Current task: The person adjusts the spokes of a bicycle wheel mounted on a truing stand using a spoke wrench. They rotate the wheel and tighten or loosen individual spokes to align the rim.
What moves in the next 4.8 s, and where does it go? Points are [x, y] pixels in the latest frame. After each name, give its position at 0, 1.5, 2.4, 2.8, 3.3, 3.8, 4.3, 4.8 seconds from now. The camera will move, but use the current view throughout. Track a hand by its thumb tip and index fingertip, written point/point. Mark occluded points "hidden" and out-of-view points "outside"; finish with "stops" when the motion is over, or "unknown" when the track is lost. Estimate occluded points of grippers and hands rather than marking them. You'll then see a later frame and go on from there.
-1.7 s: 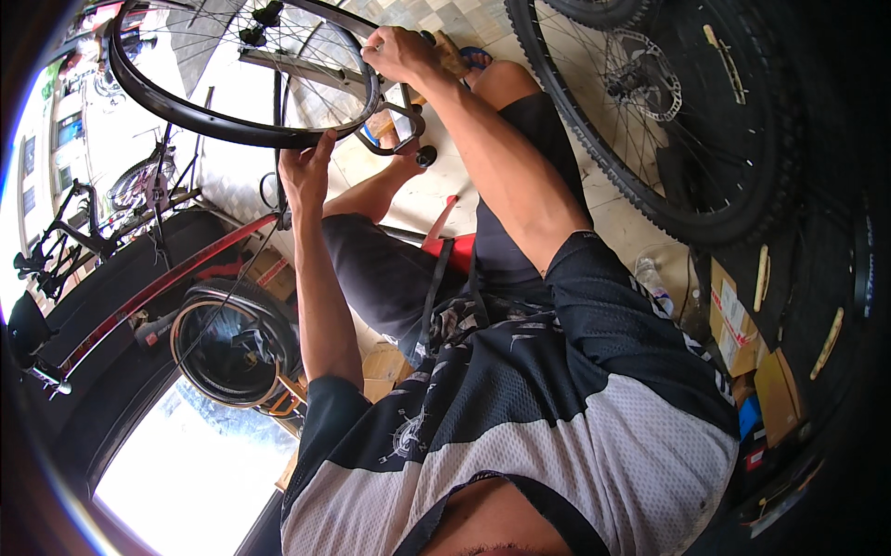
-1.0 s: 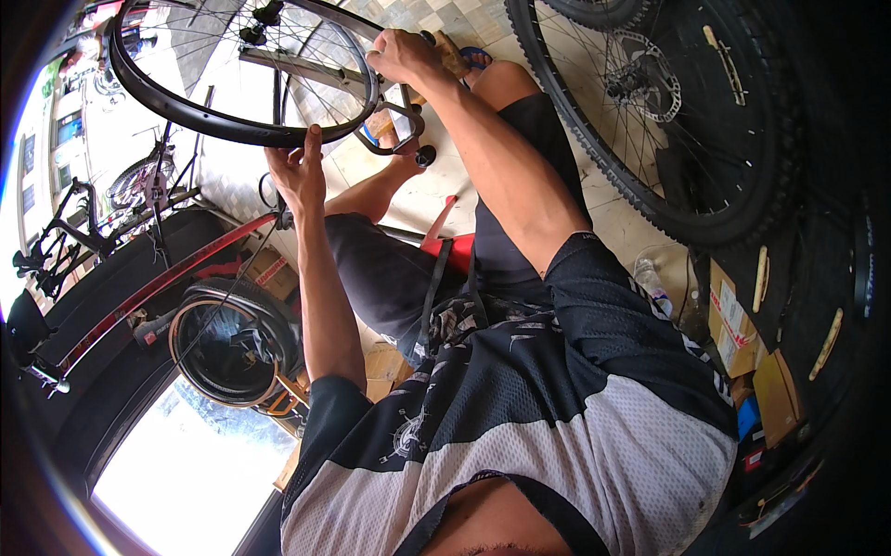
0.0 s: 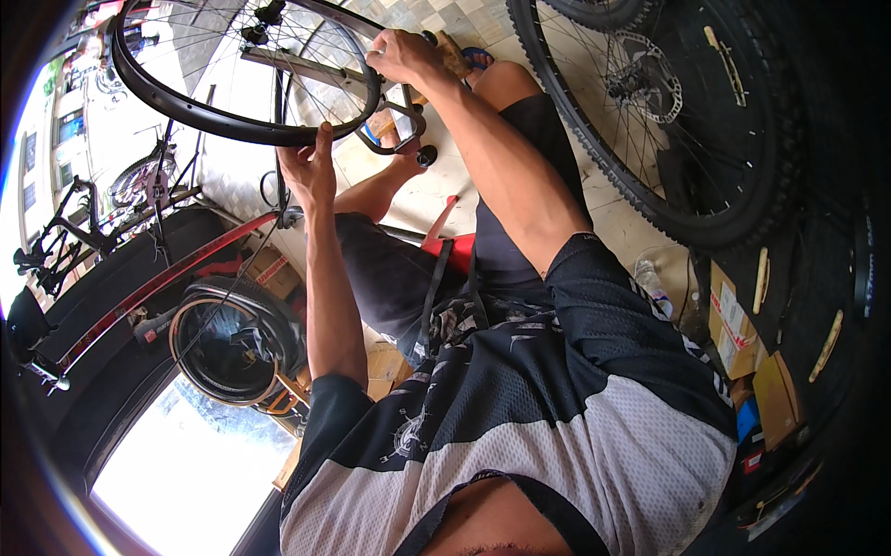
black bicycle wheel without tire: [246, 58] [247, 57] [249, 81] [251, 92] [252, 97] stops
small red spoke wrench: hidden [373, 57] [361, 92] [354, 103] [350, 107] [354, 104] [372, 95] [358, 98]
left hand: [326, 125]/[309, 131] [291, 121]/[270, 137] [323, 115]/[326, 115] [339, 101]/[344, 106] [338, 104]/[344, 106] [340, 103]/[346, 106] [332, 97]/[344, 88] [331, 97]/[335, 88]
right hand: [366, 57]/[379, 46] [371, 57]/[379, 47] [364, 96]/[372, 89] [354, 108]/[368, 103] [347, 113]/[353, 110] [353, 111]/[358, 104] [374, 93]/[367, 94] [363, 101]/[362, 103]

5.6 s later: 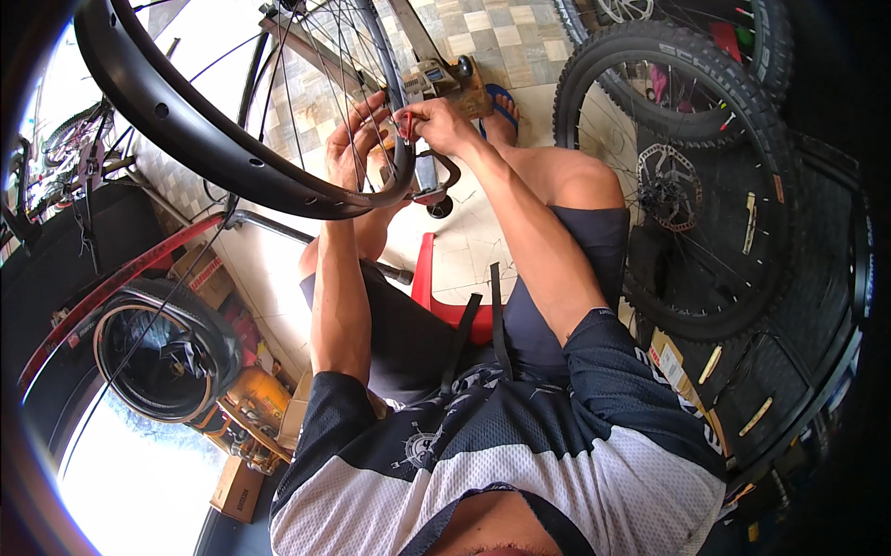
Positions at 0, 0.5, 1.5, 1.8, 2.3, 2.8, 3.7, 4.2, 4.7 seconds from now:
small red spoke wrench: [406, 125] [395, 127] [397, 126] [392, 124] [397, 122] [398, 101] [383, 127] stops
left hand: [374, 122]/[379, 99] [376, 123]/[377, 99] [377, 122]/[379, 99] [375, 122]/[379, 100] [376, 122]/[378, 101] [371, 123]/[373, 100] [362, 124]/[357, 97] stops
right hand: [406, 122]/[395, 119] [400, 131]/[391, 129] [401, 132]/[385, 126] [388, 131]/[389, 129] [389, 126]/[404, 126] [399, 97]/[395, 93] [383, 128]/[378, 126] [368, 136]/[391, 123] [378, 133]/[394, 123]

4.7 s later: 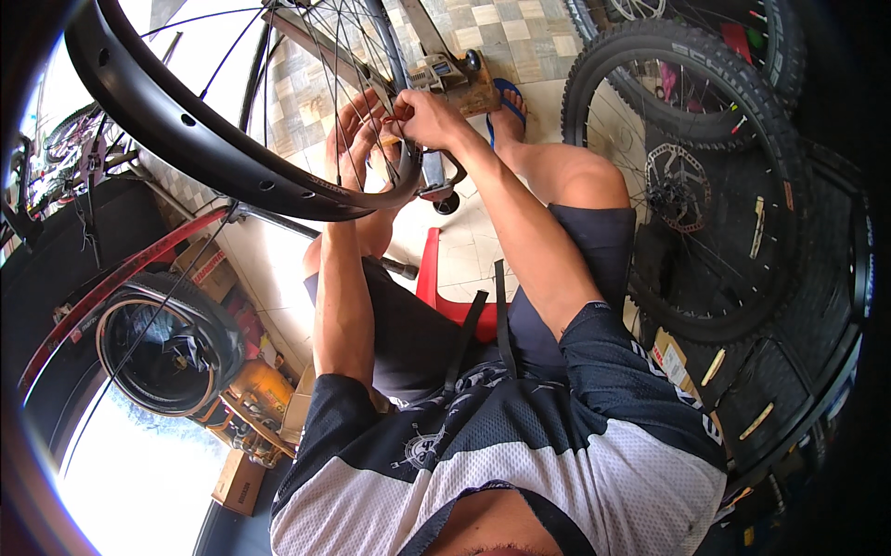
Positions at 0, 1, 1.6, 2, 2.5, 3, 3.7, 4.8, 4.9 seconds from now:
small red spoke wrench: [388, 118] [416, 94] [409, 110] [397, 125] [391, 130] [395, 129] [408, 117] [399, 128] [405, 125]
left hand: [370, 121]/[367, 94] [371, 125]/[375, 120] [380, 123]/[388, 118] [379, 122]/[386, 117] [381, 126]/[390, 128] [389, 121]/[383, 144] [398, 116]/[401, 112] [400, 117]/[392, 132] [405, 113]/[390, 136]
right hand: [383, 127]/[400, 117] [414, 99]/[405, 87] [414, 111]/[419, 106] [400, 132]/[409, 129] [394, 146]/[402, 135] [402, 136]/[395, 129] [408, 125]/[419, 122] [406, 134]/[410, 127] [406, 131]/[407, 124]

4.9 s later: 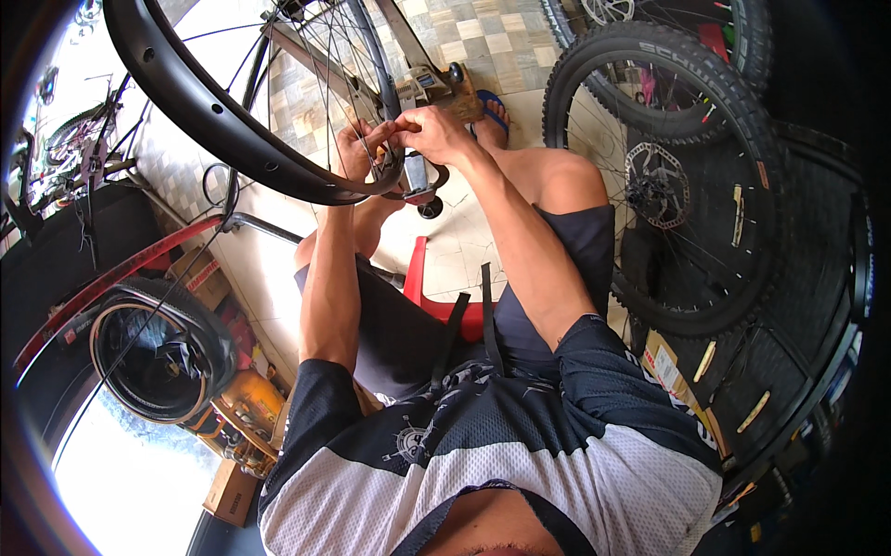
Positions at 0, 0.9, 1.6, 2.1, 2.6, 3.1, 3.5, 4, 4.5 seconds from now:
black bicycle wheel without tire: [258, 81] [259, 84] [258, 82] [257, 80] [258, 81] [257, 80] [259, 80] [265, 62] [275, 35]
small red spoke wrench: [390, 132] [386, 135] [391, 122] [379, 134] [376, 137] [383, 135] [387, 124] [425, 77] [460, 111]
left hand: [390, 120]/[376, 142] [385, 127]/[388, 137] [354, 113]/[366, 130] [358, 121]/[361, 126] [374, 134]/[372, 145] [378, 127]/[365, 151] [367, 125]/[367, 138] [371, 143]/[372, 140] [363, 135]/[357, 134]
right hand: [391, 137]/[393, 131] [387, 141]/[396, 134] [396, 130]/[401, 127] [383, 144]/[393, 137] [383, 148]/[383, 138] [387, 141]/[381, 135] [388, 131]/[396, 127] [429, 94]/[441, 89] [459, 125]/[468, 120]

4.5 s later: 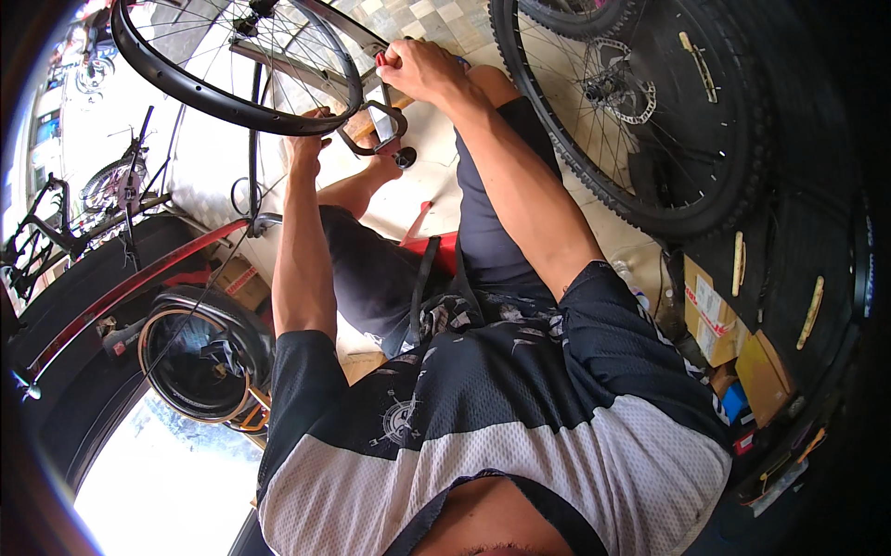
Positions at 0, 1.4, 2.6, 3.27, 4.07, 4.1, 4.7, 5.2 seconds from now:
left hand: [326, 108]/[326, 111] [320, 109]/[325, 109] [172, 94]/[183, 77] [288, 99]/[308, 112] [154, 107]/[202, 86] [139, 108]/[189, 83] [236, 104]/[256, 92] [236, 104]/[267, 104]

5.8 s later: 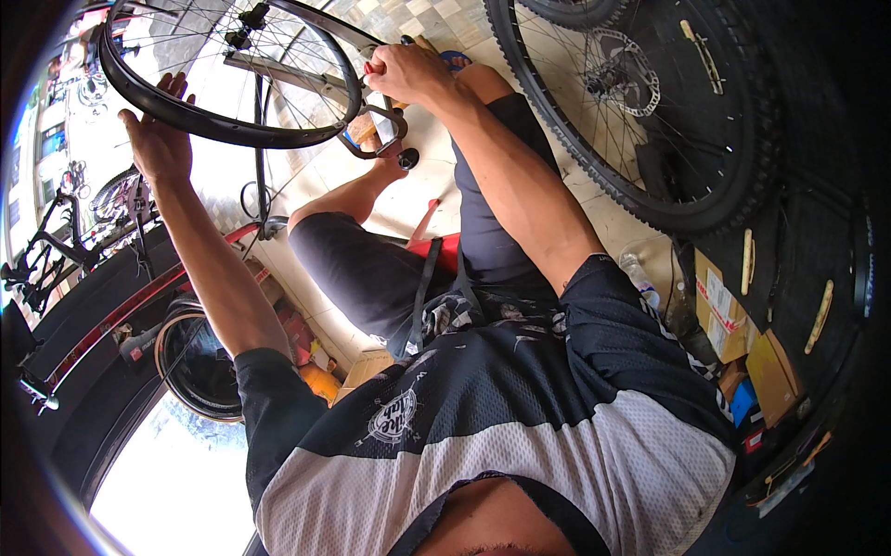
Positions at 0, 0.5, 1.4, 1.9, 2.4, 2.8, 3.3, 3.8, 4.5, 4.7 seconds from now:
black bicycle wheel without tire: [231, 61] [231, 61] [230, 73] [232, 92] [235, 98] stops
small red spoke wrench: [370, 67] [369, 68] [348, 84] [346, 98] [334, 105] [341, 104] [348, 100] [348, 97] [340, 108] [340, 108]
left hand: [120, 115]/[169, 78] [231, 118]/[272, 111] [263, 119]/[294, 119] [333, 97]/[336, 101] [331, 104]/[344, 105] [334, 103]/[345, 109] [347, 95]/[337, 119] [330, 97]/[338, 104] [330, 107]/[340, 108] [331, 109]/[339, 118]
right hand: [374, 77]/[380, 77] [374, 79]/[381, 78] [350, 93]/[358, 88] [345, 107]/[357, 104] [332, 116]/[345, 109] [339, 116]/[351, 110] [354, 108]/[357, 106] [352, 104]/[361, 100] [339, 116]/[348, 108] [340, 114]/[346, 106]

